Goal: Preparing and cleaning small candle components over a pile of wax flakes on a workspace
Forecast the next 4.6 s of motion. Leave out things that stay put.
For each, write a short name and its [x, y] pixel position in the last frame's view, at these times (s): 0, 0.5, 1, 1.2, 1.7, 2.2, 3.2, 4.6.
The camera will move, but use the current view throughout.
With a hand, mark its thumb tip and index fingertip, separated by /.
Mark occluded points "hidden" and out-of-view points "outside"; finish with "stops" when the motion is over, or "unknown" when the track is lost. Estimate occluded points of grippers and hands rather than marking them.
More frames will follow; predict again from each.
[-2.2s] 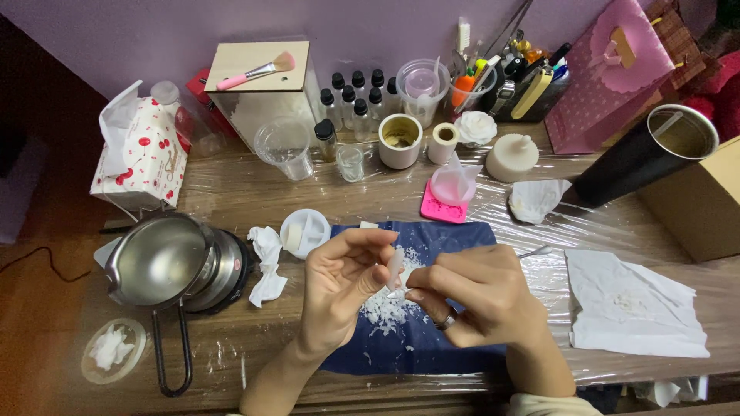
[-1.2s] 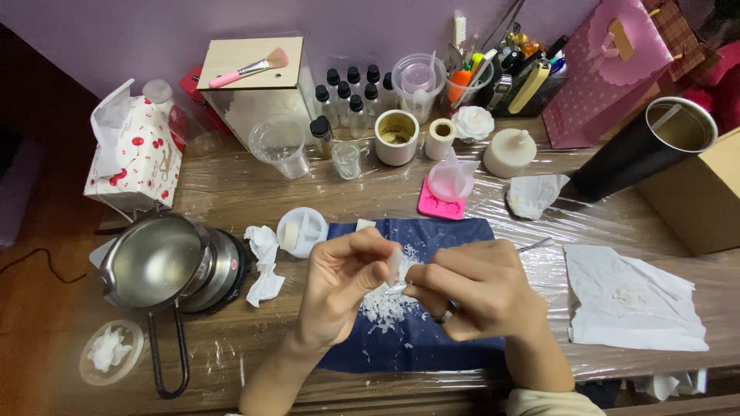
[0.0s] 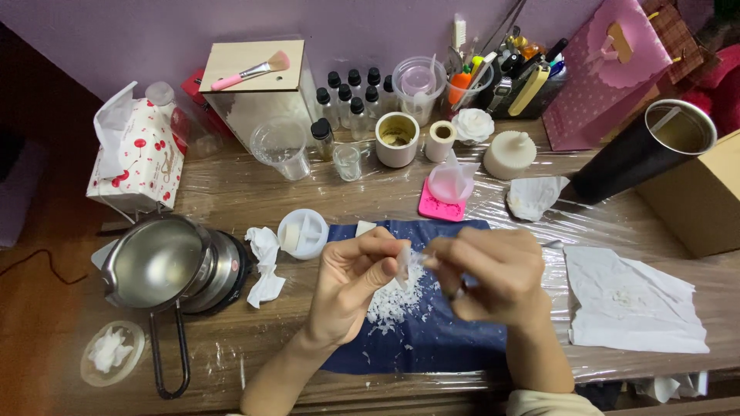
thin metal carving tool: [428, 261] [405, 275] [436, 257] [408, 280] [431, 251] [403, 281] [428, 260] [411, 275]
right hand: [439, 254]/[433, 260] [425, 267]/[417, 273] [455, 253]/[442, 255] [416, 278]/[418, 277] [443, 249]/[433, 247] [416, 273]/[410, 272] [440, 253]/[433, 259] [425, 268]/[417, 268]

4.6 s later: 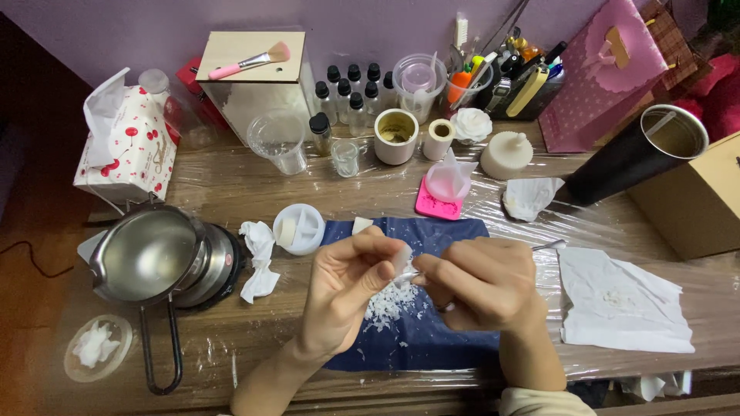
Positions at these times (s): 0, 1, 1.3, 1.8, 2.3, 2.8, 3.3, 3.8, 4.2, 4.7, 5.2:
curved translucent white wax piece: [401, 260] [409, 265] [414, 264] [381, 216] [381, 222] [381, 228] [380, 235] [362, 226] [391, 238] [398, 258] [406, 273]
thin metal carving tool: [413, 275] [428, 278] [447, 249] [427, 241] [421, 246] [439, 233] [449, 264] [415, 249] [416, 258] [431, 270] [436, 279]
left hand: [393, 268]/[398, 248] [403, 275]/[406, 260] [409, 271]/[413, 259] [370, 235]/[383, 233] [414, 264]/[406, 231] [394, 237]/[396, 229] [381, 248]/[374, 211] [378, 247]/[377, 226] [378, 247]/[385, 238] [392, 276]/[381, 272] [400, 280]/[409, 264]
right hand: [428, 268]/[419, 268] [453, 264]/[429, 269] [458, 244]/[447, 246] [427, 242]/[421, 241] [412, 245]/[424, 245] [443, 232]/[435, 234] [443, 291]/[427, 238] [423, 248]/[416, 237] [424, 259]/[417, 251] [435, 269]/[432, 238] [436, 280]/[426, 259]

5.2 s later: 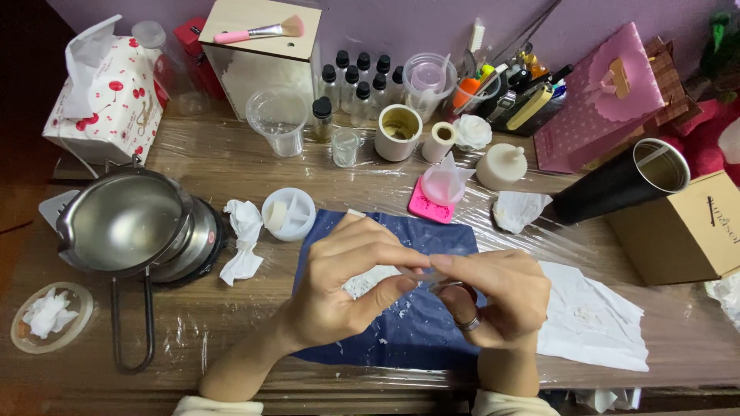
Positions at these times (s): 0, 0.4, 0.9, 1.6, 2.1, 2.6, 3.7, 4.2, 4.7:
curved translucent white wax piece: [423, 275] [424, 277] [410, 275] [407, 254] [404, 265] [410, 276] [408, 280] [410, 284] [409, 264]
thin metal carving tool: [446, 283] [444, 283] [428, 285] [434, 258] [427, 276] [421, 292] [419, 297] [427, 281] [436, 257]
left hand: [418, 282]/[425, 266] [413, 294]/[424, 268] [397, 284]/[422, 261] [393, 275]/[432, 258] [409, 304]/[423, 226] [410, 309]/[426, 232] [412, 314]/[432, 249] [414, 309]/[438, 246] [407, 284]/[432, 224]
right hand: [447, 285]/[438, 263] [450, 283]/[431, 249] [430, 283]/[423, 245] [439, 260]/[429, 234] [424, 276]/[425, 233] [423, 299]/[419, 245] [418, 301]/[408, 251] [441, 272]/[413, 256] [464, 270]/[426, 235]

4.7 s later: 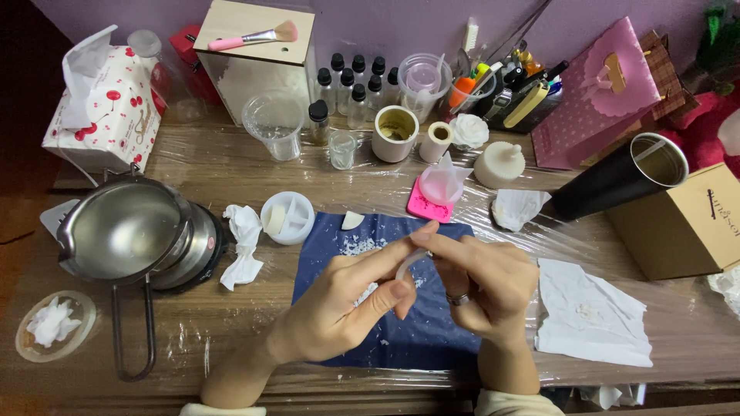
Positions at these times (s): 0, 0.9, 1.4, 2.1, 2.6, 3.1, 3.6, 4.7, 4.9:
curved translucent white wax piece: [406, 263] [409, 285] [406, 280] [405, 280] [413, 275] [393, 254] hidden hidden hidden
thin metal carving tool: [434, 257] [425, 281] [422, 278] [420, 275] [436, 254] [437, 257] [423, 255] stops
left hand: [404, 284]/[428, 223] [420, 315]/[425, 247] [420, 308]/[424, 246] [421, 308]/[423, 244] [421, 295]/[426, 244] [404, 262]/[430, 244] [396, 264]/[417, 239] [412, 264]/[410, 256] [411, 261]/[404, 260]
right hand: [462, 268]/[423, 235] [427, 277]/[408, 254] [433, 274]/[407, 248] [441, 268]/[405, 246] [463, 267]/[430, 227] [440, 254]/[435, 262] [407, 262]/[441, 272] [414, 258]/[438, 261] [417, 259]/[434, 259]

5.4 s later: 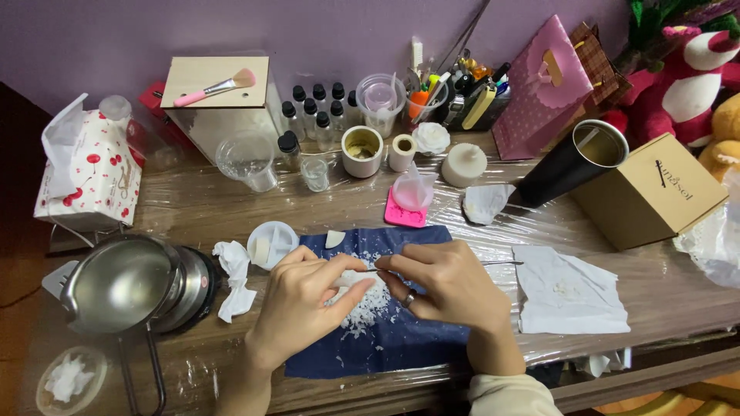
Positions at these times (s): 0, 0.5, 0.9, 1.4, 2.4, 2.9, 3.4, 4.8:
curved translucent white wax piece: [360, 277] [359, 280] [364, 269] [362, 279] [384, 275] [378, 263] [377, 273] [374, 289]
thin metal carving tool: [377, 270] [374, 275] [375, 276] [376, 283] [413, 297] [418, 265] [399, 287] [405, 281]
left hand: [374, 283]/[363, 275] [354, 278]/[364, 276] [365, 279]/[358, 278] [369, 279]/[365, 276] [378, 275]/[388, 244] [378, 278]/[387, 247] [378, 300]/[384, 258] [376, 314]/[376, 275]
right hand: [391, 274]/[383, 271] [387, 277]/[380, 271] [392, 278]/[376, 267] [380, 285]/[376, 275] [408, 301]/[389, 261] [440, 257]/[431, 255] [410, 286]/[406, 260] [430, 283]/[392, 256]

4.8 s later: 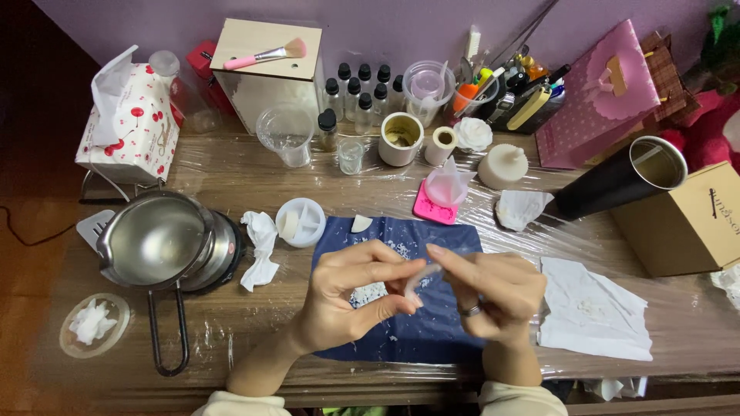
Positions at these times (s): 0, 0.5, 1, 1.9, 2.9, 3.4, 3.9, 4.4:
thin metal carving tool: [445, 276] [418, 291] [423, 286] [414, 280] [408, 278] [407, 274] [407, 275] [412, 271]
left hand: [415, 305]/[421, 266] [407, 298]/[411, 254] [412, 310]/[415, 269] [412, 290]/[410, 249] [332, 284]/[337, 284] stops
right hand: [470, 281]/[436, 249] [423, 293]/[419, 245] [429, 287]/[420, 264] [427, 271]/[414, 240] [397, 278]/[407, 285] [396, 275]/[403, 276] [395, 276]/[407, 281] [398, 272]/[410, 275]

